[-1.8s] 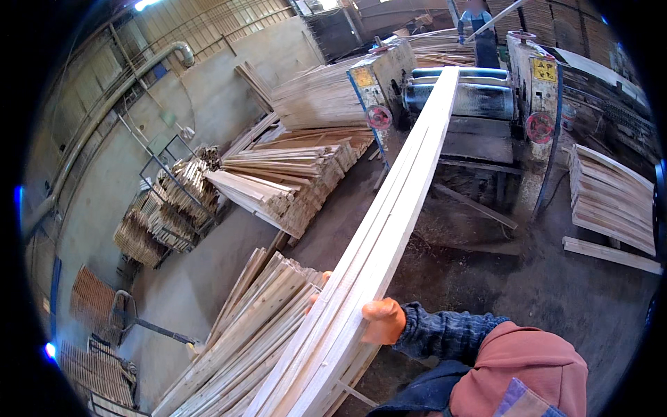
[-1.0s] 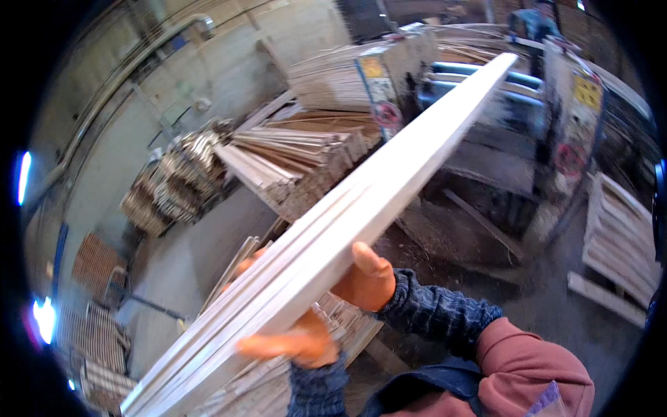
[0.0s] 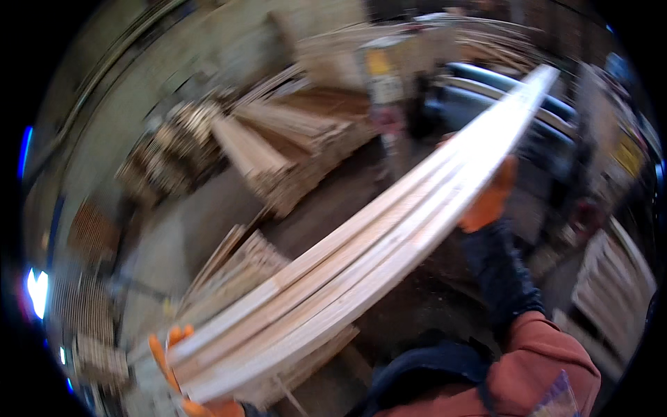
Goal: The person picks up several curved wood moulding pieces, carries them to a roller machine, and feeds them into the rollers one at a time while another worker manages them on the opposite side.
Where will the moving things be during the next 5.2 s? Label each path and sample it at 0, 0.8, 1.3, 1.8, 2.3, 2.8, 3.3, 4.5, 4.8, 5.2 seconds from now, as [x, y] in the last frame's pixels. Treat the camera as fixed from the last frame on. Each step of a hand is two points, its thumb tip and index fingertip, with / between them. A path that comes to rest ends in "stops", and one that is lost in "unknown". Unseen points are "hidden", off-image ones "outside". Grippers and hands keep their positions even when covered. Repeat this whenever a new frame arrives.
bundle of pale wood strips: [417, 214] [552, 130] [570, 114] [582, 101] [562, 106] [533, 94] hidden hidden hidden hidden
bundle of pale wood strips: hidden hidden hidden hidden hidden hidden [247, 375] [233, 366] [242, 362] [244, 368]
left hand: [180, 408]/[155, 334] [475, 257]/[433, 217] [545, 200]/[519, 160] [587, 166]/[572, 119] [558, 178]/[536, 147] [482, 218]/[458, 190] outside [263, 354]/[266, 376] [268, 364]/[268, 380] [260, 375]/[258, 384]
right hand: [455, 172]/[466, 146] [517, 194]/[535, 159] [554, 149]/[534, 131] [579, 126]/[562, 112] [548, 146]/[553, 132] [537, 157]/[534, 146] [481, 257]/[481, 251] [338, 317]/[344, 317] [317, 313]/[323, 303] [322, 332]/[326, 328]

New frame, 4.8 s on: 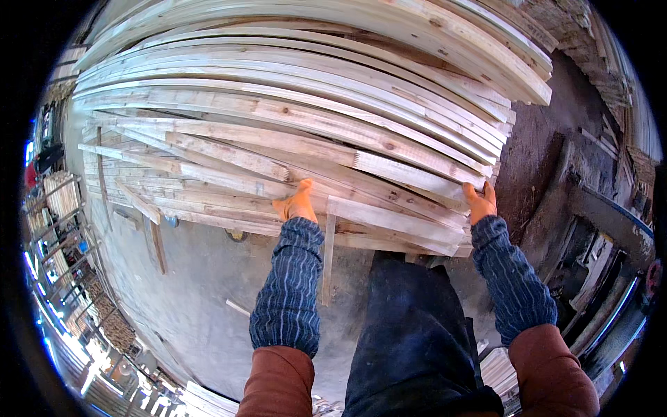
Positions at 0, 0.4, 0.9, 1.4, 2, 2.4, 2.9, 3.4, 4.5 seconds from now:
bundle of pale wood strips: [273, 179] [276, 201] [285, 192] [292, 205] [278, 215] [266, 202] [226, 215] [219, 239] [147, 305]
left hand: [309, 179]/[281, 195] [294, 216]/[267, 212] [303, 186]/[271, 195] [298, 211]/[296, 201] [289, 218]/[287, 211] [293, 208]/[295, 198] [272, 229]/[289, 214] [256, 247]/[272, 227] [200, 273]/[204, 245]
right hand: [467, 187]/[479, 178] [456, 231]/[459, 225] [467, 222]/[464, 223] [442, 253]/[450, 239] [433, 250]/[442, 236] [433, 246]/[440, 239] [445, 253]/[444, 223] [455, 275]/[450, 270] [495, 327]/[446, 301]

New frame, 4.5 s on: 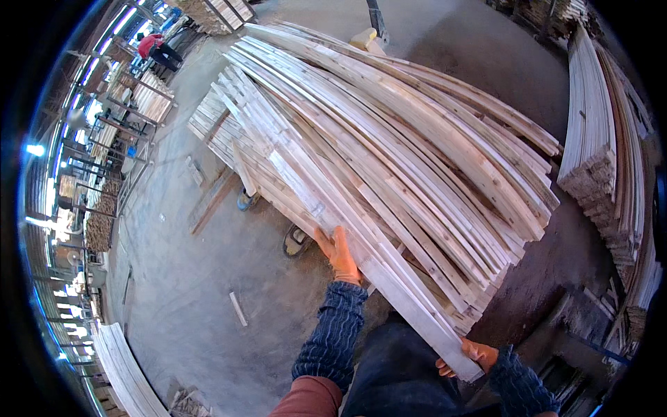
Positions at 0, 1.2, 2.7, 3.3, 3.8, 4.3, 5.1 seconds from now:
bundle of pale wood strips: [333, 208] [387, 231] outside [462, 402] [465, 393] outside outside
left hand: [333, 229]/[330, 221] [387, 285]/[384, 247] outside/[494, 405] [424, 382]/[454, 364] [450, 406]/[488, 390] [424, 394]/[462, 374] outside/[498, 415]
right hand: [474, 344]/[440, 340] [523, 380]/[532, 344] outside/[513, 412] outside outside/[525, 401] outside/[519, 406] [519, 413]/[531, 394]

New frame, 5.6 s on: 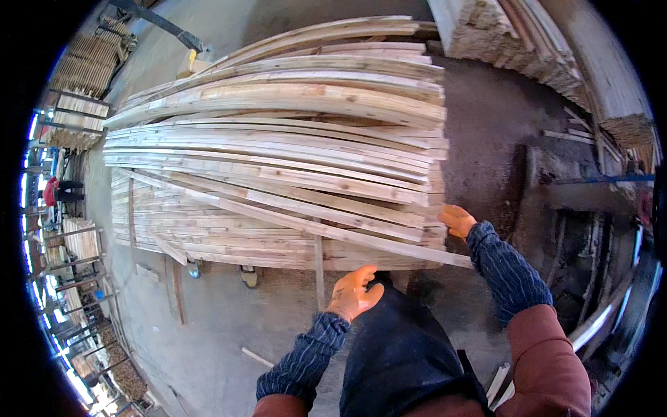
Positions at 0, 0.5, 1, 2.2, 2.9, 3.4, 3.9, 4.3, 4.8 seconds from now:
bundle of pale wood strips: [287, 175] [283, 175] [262, 217] [274, 239] [270, 254] [261, 225] [223, 228] [213, 225] [208, 226]
left hand: [383, 288]/[374, 268] [318, 201]/[317, 204] [279, 217]/[290, 210] [270, 227]/[273, 234] [256, 238]/[282, 232] [260, 230]/[285, 229] [241, 247]/[269, 239] [224, 244]/[255, 227] [238, 238]/[243, 252]
right hand: [447, 229]/[436, 211] [437, 199]/[443, 194] [406, 258]/[407, 253] [386, 283]/[386, 264] [424, 201]/[429, 196] [420, 270]/[417, 260] [421, 265]/[412, 273] [428, 262]/[418, 273] [433, 272]/[407, 295]

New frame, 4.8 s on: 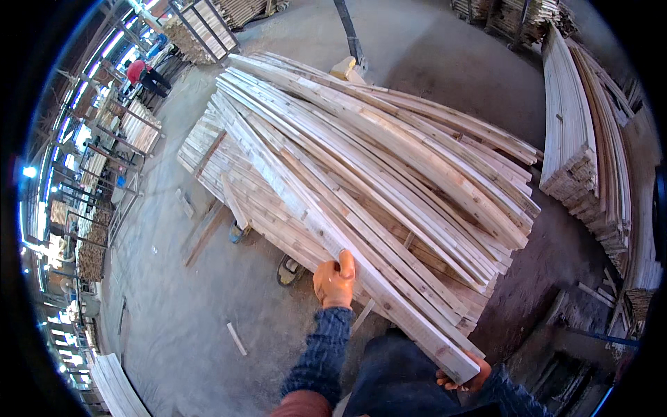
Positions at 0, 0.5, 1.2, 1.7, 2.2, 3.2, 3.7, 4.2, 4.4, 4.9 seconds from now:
bundle of pale wood strips: [328, 231] [316, 223] [361, 243] [423, 305] [502, 411] [490, 402] [478, 401] [484, 410] outside outside
left hand: [352, 257]/[339, 268] [329, 245]/[357, 244] [424, 352]/[429, 332] [370, 270]/[394, 250] [394, 334]/[419, 313] [447, 393]/[478, 375] [464, 415]/[501, 393] [427, 406]/[455, 380] outside/[482, 394] outside/[486, 404]
right hand: [465, 348]/[439, 357] [459, 345]/[444, 345] [435, 343]/[445, 297] outside/[538, 398] outside/[536, 413] outside/[555, 409] outside/[525, 407] outside/[537, 409] outside/[516, 411] outside/[516, 411]

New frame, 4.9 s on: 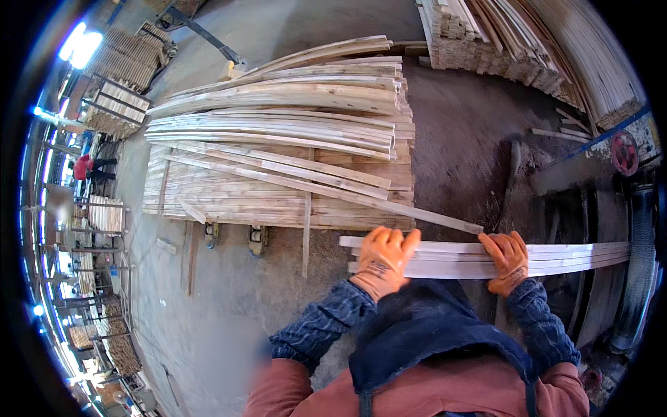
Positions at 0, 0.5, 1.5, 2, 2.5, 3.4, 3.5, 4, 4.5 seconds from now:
bundle of pale wood strips: [521, 261] [568, 261] hidden hidden hidden hidden hidden hidden hidden
bundle of pale wood strips: [292, 175] [292, 175] [258, 155] [301, 160] [297, 180] [257, 152] [250, 157] [228, 153] [221, 162]
left hand: [408, 277]/[418, 232] [362, 216]/[361, 215] [300, 189]/[299, 189] [290, 160]/[294, 164] [298, 170]/[303, 173] [282, 183]/[297, 183] [277, 189]/[291, 188] [258, 184]/[276, 181] [261, 191]/[279, 179]
right hand: [495, 278]/[482, 237] [548, 266]/[562, 254] [491, 246]/[507, 245] [399, 185]/[412, 185] [400, 162]/[404, 164] [376, 211]/[383, 201] [352, 212]/[364, 204] [354, 189]/[366, 193] [333, 168]/[341, 197]

